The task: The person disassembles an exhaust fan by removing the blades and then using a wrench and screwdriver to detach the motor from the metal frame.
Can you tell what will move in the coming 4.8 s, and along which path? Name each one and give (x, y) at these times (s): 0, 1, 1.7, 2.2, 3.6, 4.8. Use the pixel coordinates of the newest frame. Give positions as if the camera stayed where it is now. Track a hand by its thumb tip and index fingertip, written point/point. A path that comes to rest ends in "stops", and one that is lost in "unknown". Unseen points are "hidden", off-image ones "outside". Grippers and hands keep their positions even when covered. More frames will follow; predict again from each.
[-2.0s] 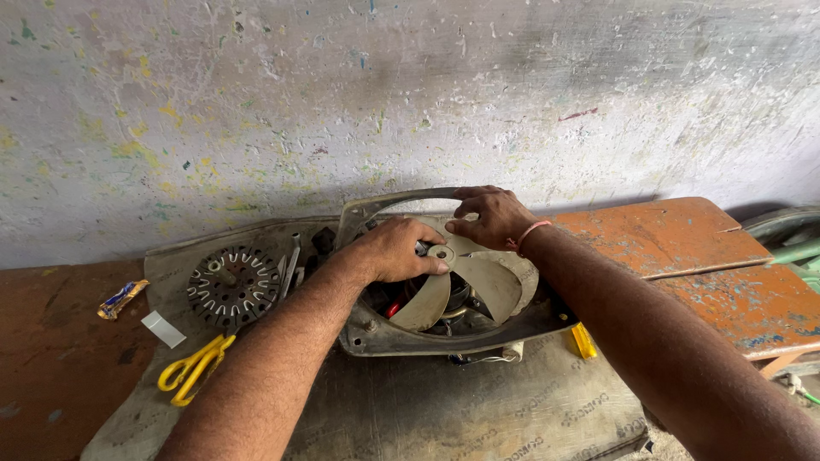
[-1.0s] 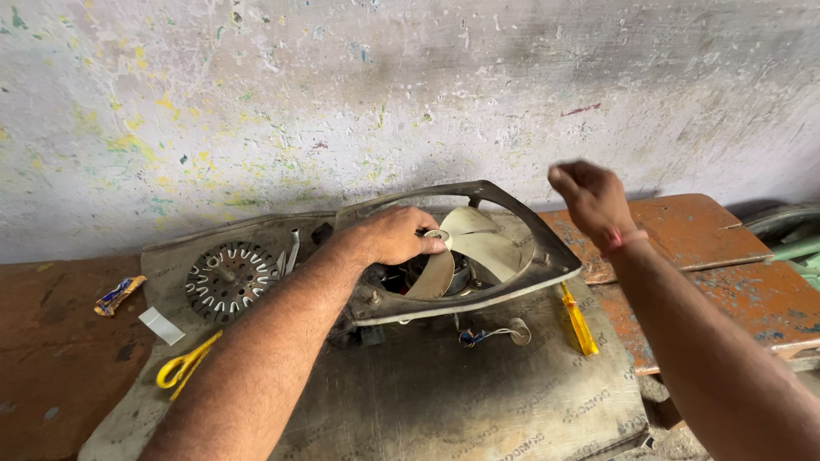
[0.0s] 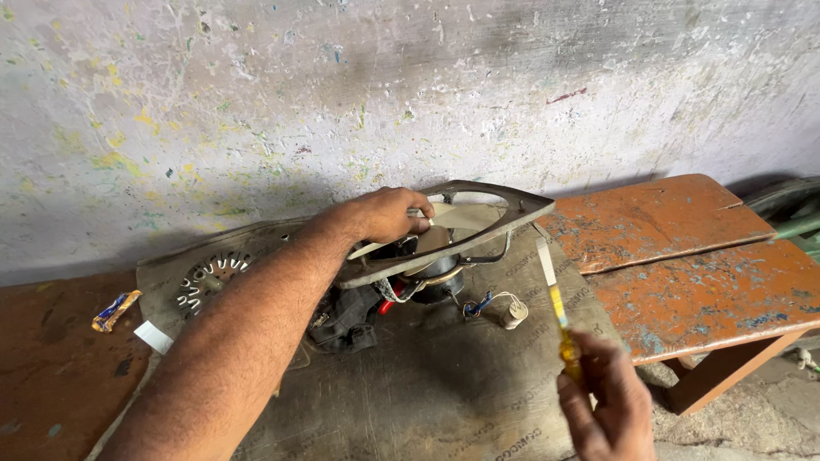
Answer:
yellow-handled screwdriver: (559, 310) (504, 269) (493, 266) (497, 251) hidden hidden
left hand: (429, 229)/(430, 219) (441, 221)/(412, 222) (441, 220)/(416, 230) (444, 223)/(415, 223) (439, 215)/(403, 229) (442, 216)/(412, 227)
right hand: (565, 378)/(572, 341) (517, 303)/(517, 289) (500, 300)/(501, 285) (486, 279)/(492, 251) (496, 265)/(481, 241) (475, 274)/(479, 260)

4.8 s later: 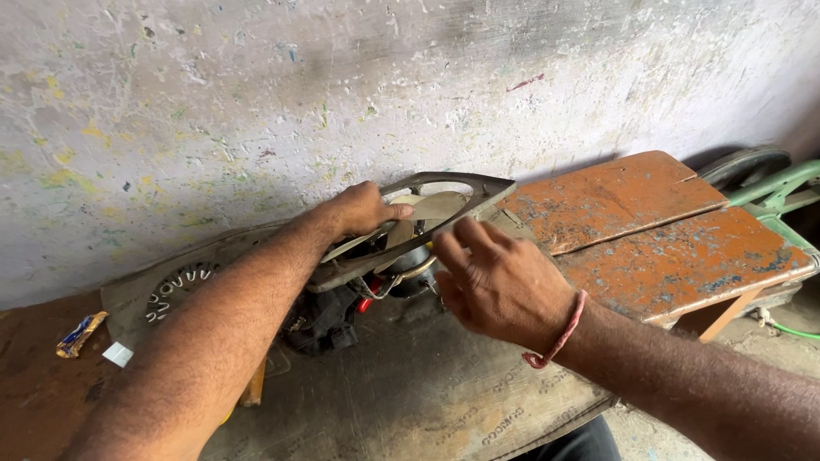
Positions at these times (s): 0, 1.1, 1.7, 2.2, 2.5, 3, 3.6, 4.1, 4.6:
metal exhaust fan frame with motor: (410, 243) (410, 246) (414, 250) (412, 268) (413, 270) (415, 267) (411, 268) (411, 272) (419, 268)
cream plastic fan blade: (410, 211) (410, 215) (407, 230) (403, 246) (410, 248) stops
yellow-handled screwdriver: hidden (439, 257) (527, 97) (529, 200) (533, 204) (539, 201) (532, 196) (533, 204) (539, 238)
left hand: (411, 214)/(383, 228) (411, 216)/(381, 232) (415, 230)/(391, 241) (422, 266)/(407, 238) (425, 266)/(383, 225) (430, 257)/(393, 229) (423, 256)/(396, 233) (406, 235)/(395, 239) (414, 233)/(399, 237)
right hand: (442, 269)/(444, 254) (449, 284)/(460, 261) (561, 99)/(553, 68) (439, 184)/(461, 182) (440, 189)/(462, 187) (443, 191)/(464, 186) (436, 188)/(457, 183) (434, 190)/(455, 185) (503, 202)/(500, 211)

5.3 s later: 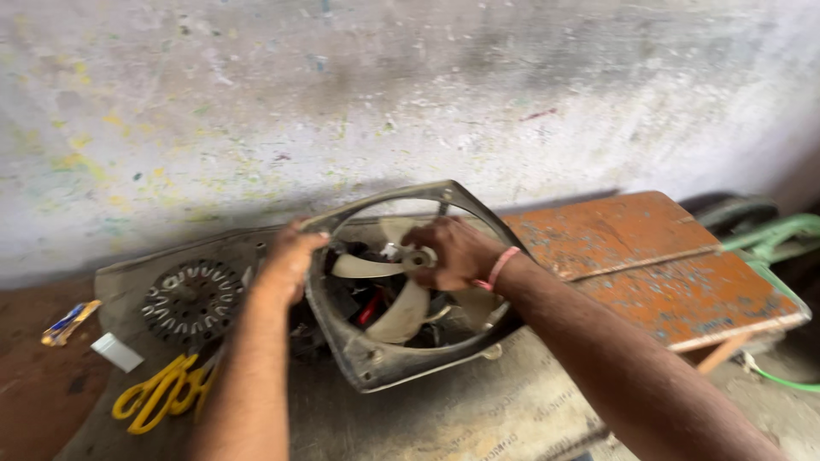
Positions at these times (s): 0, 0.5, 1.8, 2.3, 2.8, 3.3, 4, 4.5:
cream plastic fan blade: (418, 260) (337, 247) (314, 195) (439, 178) (544, 205) (537, 242) (535, 236) (535, 236)
left hand: (325, 231)/(309, 218) (297, 221)/(337, 219) (314, 224)/(339, 222) (300, 221)/(342, 220) (298, 224)/(344, 223) (282, 229)/(344, 224) stops
right hand: (413, 276)/(401, 244) (418, 293)/(388, 256) (417, 223)/(410, 208) (457, 204)/(458, 165) (544, 211)/(573, 193) (529, 253)/(555, 236) (462, 270)/(459, 252) (447, 262)/(448, 257)

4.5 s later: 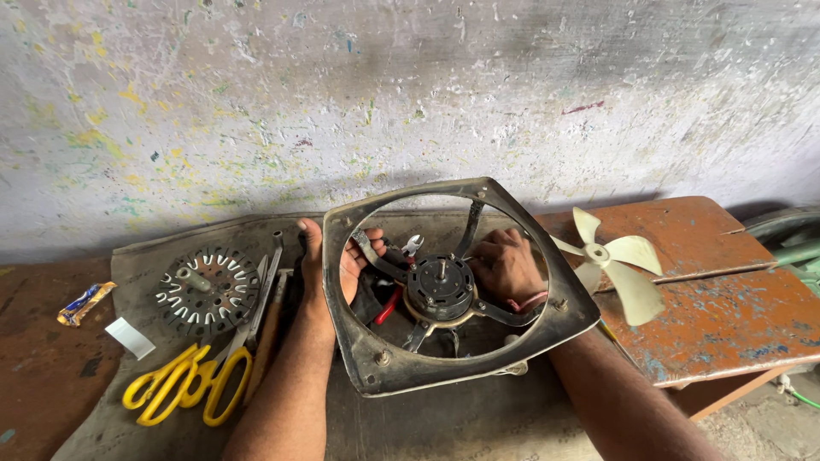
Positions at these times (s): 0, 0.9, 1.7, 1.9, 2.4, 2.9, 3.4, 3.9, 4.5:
metal exhaust fan frame with motor: (446, 284) (442, 281) (447, 283) (448, 284) (447, 284) (448, 287) (440, 279) (443, 278) (436, 267)
silver ring wrench: hidden (508, 239) (545, 231) (543, 231) (558, 222) (543, 245) (539, 217) (546, 215) (544, 212)
left hand: (299, 221)/(360, 220) (347, 231)/(361, 221) (386, 251)/(381, 221) (387, 255)/(386, 221) (397, 260)/(397, 242) (400, 255)/(399, 247) (391, 239)/(385, 226) (399, 249)/(379, 214) (400, 237)/(391, 212)
right hand: (472, 262)/(473, 256) (535, 234)/(538, 222) (576, 204)/(582, 199) (554, 208)/(554, 205) (574, 206)/(560, 216) (548, 212)/(527, 229) (547, 212)/(532, 226) (550, 214)/(538, 231) (539, 213)/(531, 223)

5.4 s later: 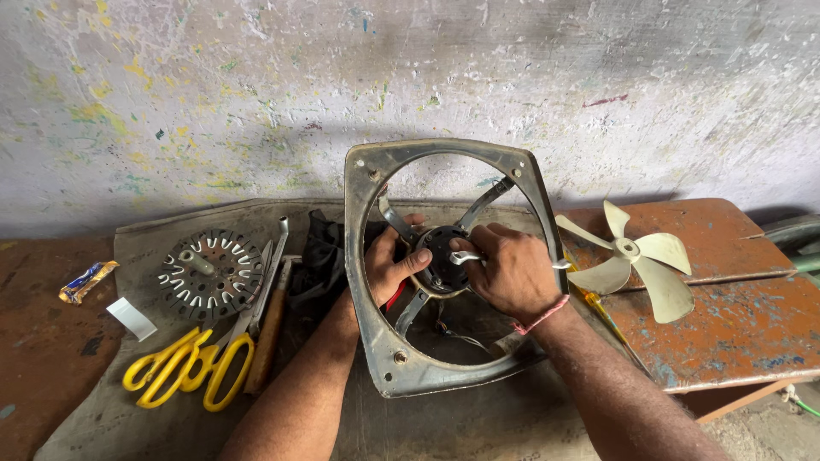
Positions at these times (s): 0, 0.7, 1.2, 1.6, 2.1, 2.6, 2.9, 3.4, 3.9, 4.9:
silver ring wrench: (509, 261) (494, 273) (505, 268) (499, 271) (500, 273) (498, 273) (509, 271) (502, 212) (499, 216) (517, 299)
left hand: (425, 254)/(421, 222) (428, 255)/(421, 221) (429, 260)/(425, 222) (432, 258)/(426, 221) (431, 258)/(427, 219) (430, 257)/(423, 220) (433, 263)/(425, 230) (430, 262)/(420, 234) (413, 242)/(415, 233) (418, 273)/(412, 279)
right hand: (455, 246)/(477, 251) (462, 264)/(460, 250) (457, 272)/(470, 252) (457, 263)/(466, 252) (459, 263)/(466, 252) (459, 262)/(462, 250) (458, 264)/(478, 250) (507, 220)/(497, 202) (500, 222)/(497, 211) (499, 297)/(490, 293)

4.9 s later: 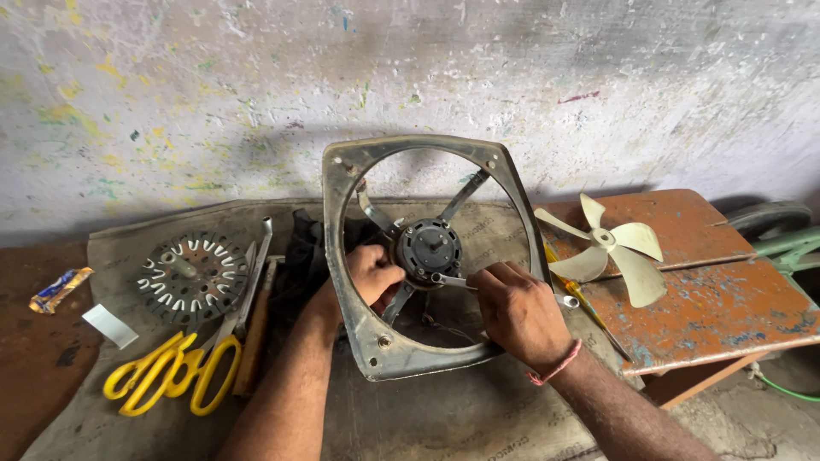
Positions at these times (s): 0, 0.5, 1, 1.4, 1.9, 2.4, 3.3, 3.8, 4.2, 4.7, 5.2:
metal exhaust fan frame with motor: (429, 254) (432, 252) (431, 254) (431, 248) (440, 247) (437, 245) (442, 218) (496, 213) (446, 228) (429, 255) (423, 272)
silver ring wrench: (500, 289) (509, 293) (498, 287) (507, 289) (499, 323) (462, 263) (468, 208) (654, 146) (614, 192) (547, 237) (550, 234)
left hand: (403, 268)/(397, 275) (424, 258)/(396, 283) (418, 258)/(425, 281) (420, 252)/(418, 277) (439, 260)/(439, 284) (442, 285)/(444, 287) (407, 257)/(408, 225) (367, 260)/(388, 182) (325, 277)/(338, 177) (364, 248)/(383, 203) (370, 241)/(379, 215)
right hand: (483, 289)/(474, 285) (494, 291)/(485, 284) (475, 287)/(466, 277) (472, 290)/(467, 285) (510, 337)/(507, 316) (438, 280)/(446, 255) (485, 209)/(488, 200) (598, 146)/(572, 156) (579, 190)/(551, 196) (521, 239)/(508, 248) (520, 241)/(515, 264)

